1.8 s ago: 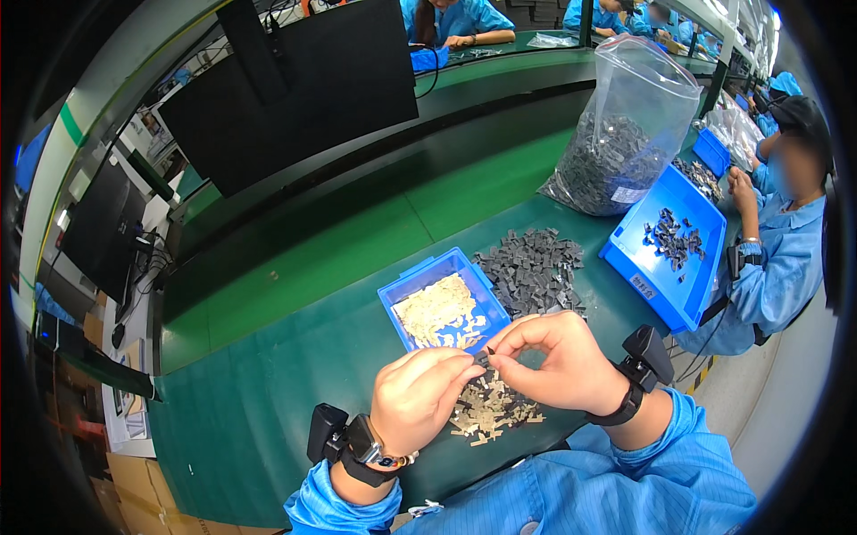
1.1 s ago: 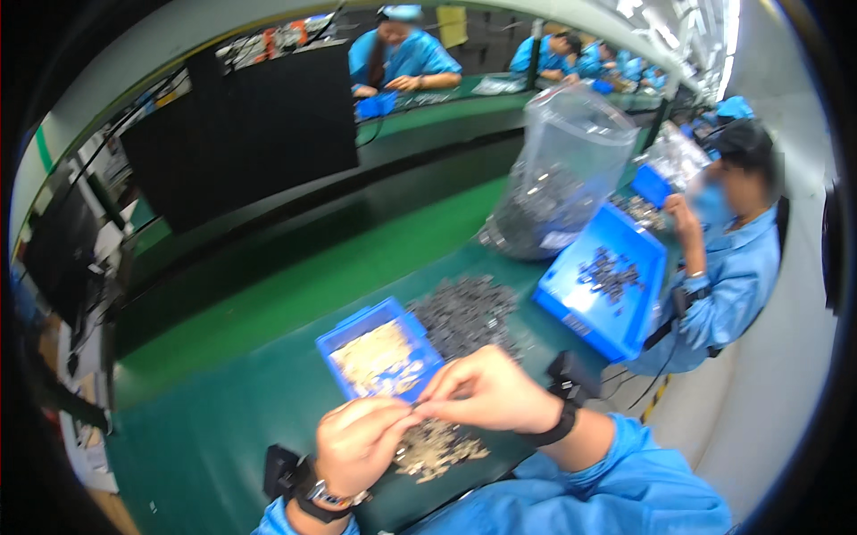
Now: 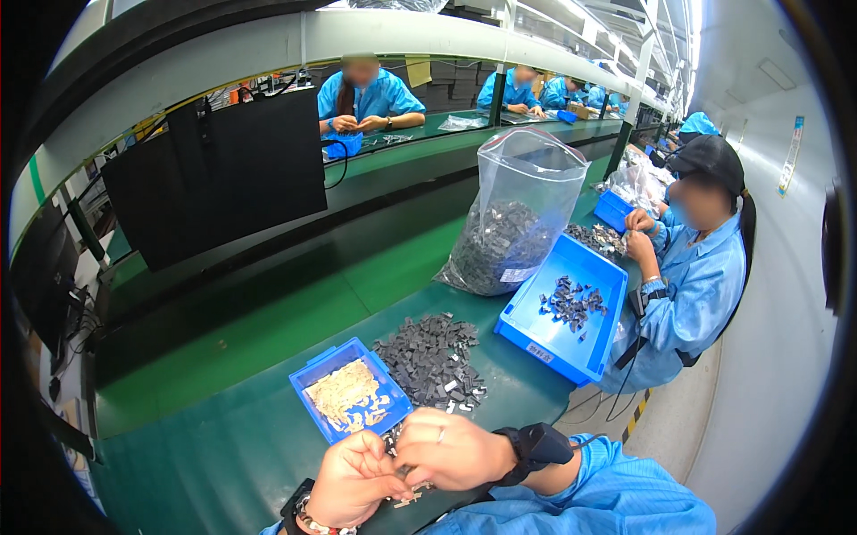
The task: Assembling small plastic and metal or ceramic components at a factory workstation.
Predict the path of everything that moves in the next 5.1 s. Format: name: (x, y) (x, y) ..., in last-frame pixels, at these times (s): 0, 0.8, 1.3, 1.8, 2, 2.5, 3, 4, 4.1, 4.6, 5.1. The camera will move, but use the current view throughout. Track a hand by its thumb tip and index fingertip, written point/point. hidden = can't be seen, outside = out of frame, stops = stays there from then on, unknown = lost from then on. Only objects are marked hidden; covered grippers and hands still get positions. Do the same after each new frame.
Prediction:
small black adhesive flex piece: hidden hidden hidden (396, 433) (390, 431) (368, 424) (364, 419) (359, 413) (358, 415) (359, 419) (336, 403)
tan backing paper strip: hidden hidden hidden (397, 439) hidden hidden hidden (361, 413) (361, 414) (363, 417) (382, 400)
left hand: (394, 482)/(376, 457) (293, 410)/(298, 419) (310, 415)/(309, 421) (391, 448)/(390, 435) (389, 446)/(387, 435) (365, 430)/(372, 427) (355, 425)/(361, 422) (350, 422)/(345, 415) (356, 424)/(352, 417) (355, 427)/(356, 424) (331, 413)/(331, 407)
right hand: (404, 478)/(399, 460) (426, 456)/(425, 450) (422, 459)/(420, 455) (407, 441)/(402, 440) (396, 435)/(392, 428) (380, 427)/(370, 422) (380, 425)/(369, 417) (368, 416)/(366, 415) (369, 416)/(365, 416) (369, 419)/(364, 420) (389, 406)/(390, 405)

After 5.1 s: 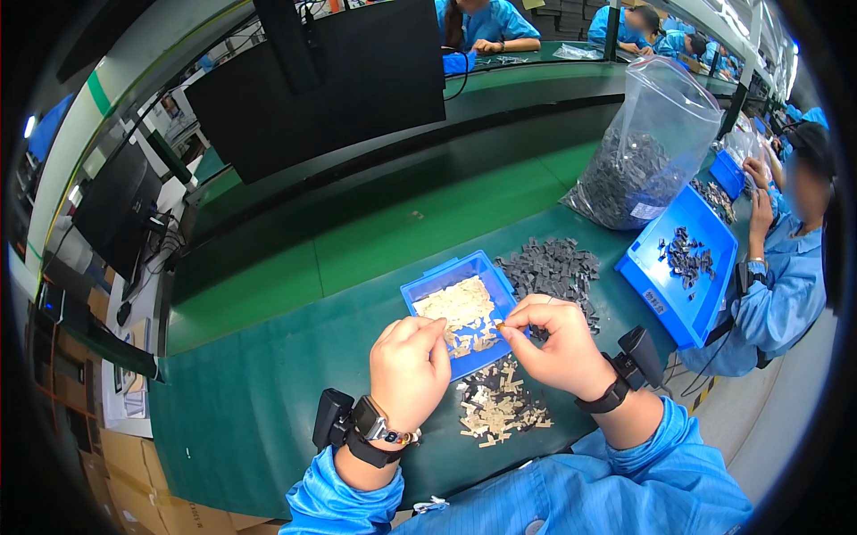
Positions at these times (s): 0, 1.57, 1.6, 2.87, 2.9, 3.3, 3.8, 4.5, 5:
small black adhesive flex piece: (447, 322) (487, 344) (488, 346) (486, 348) (487, 348) (488, 350) (493, 350) (487, 357) hidden
small black plastic housing: hidden hidden hidden (494, 345) (495, 345) (496, 349) (500, 346) (497, 354) (492, 371)
left hand: (439, 334)/(441, 326) (475, 352)/(478, 353) (476, 353)/(479, 353) (470, 352)/(477, 344) (470, 352)/(477, 344) (471, 355)/(479, 348) (476, 356)/(482, 350) (474, 367)/(477, 361) (482, 377)/(481, 366)
right hand: (505, 333)/(506, 332) (584, 293)/(585, 266) (578, 296)/(582, 266) (504, 357)/(506, 356) (504, 357)/(506, 356) (505, 359)/(505, 354) (509, 361)/(505, 358) (496, 364)/(498, 369) (502, 369)/(509, 354)

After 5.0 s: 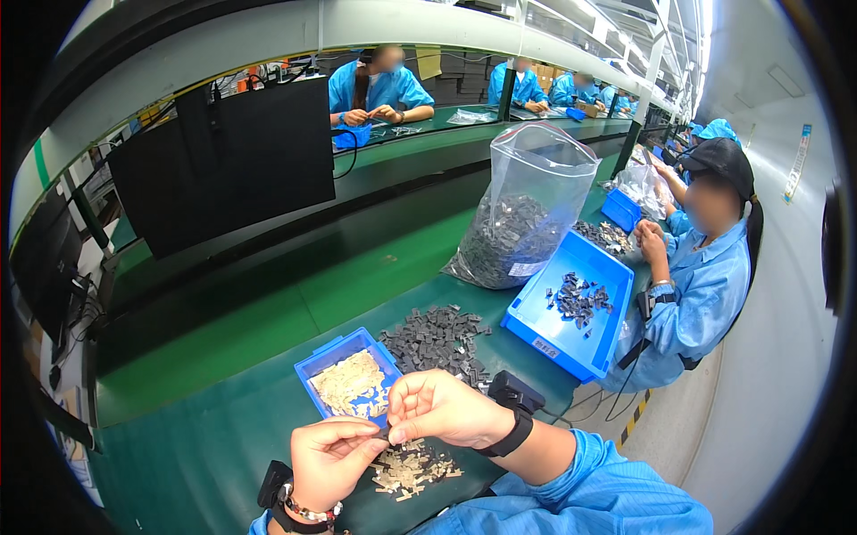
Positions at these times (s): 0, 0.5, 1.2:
left hand: (378, 439)/(375, 430) (372, 455)/(363, 419) (318, 415)/(327, 396)
right hand: (391, 431)/(396, 418) (389, 459)/(366, 439) (574, 296)/(571, 289)

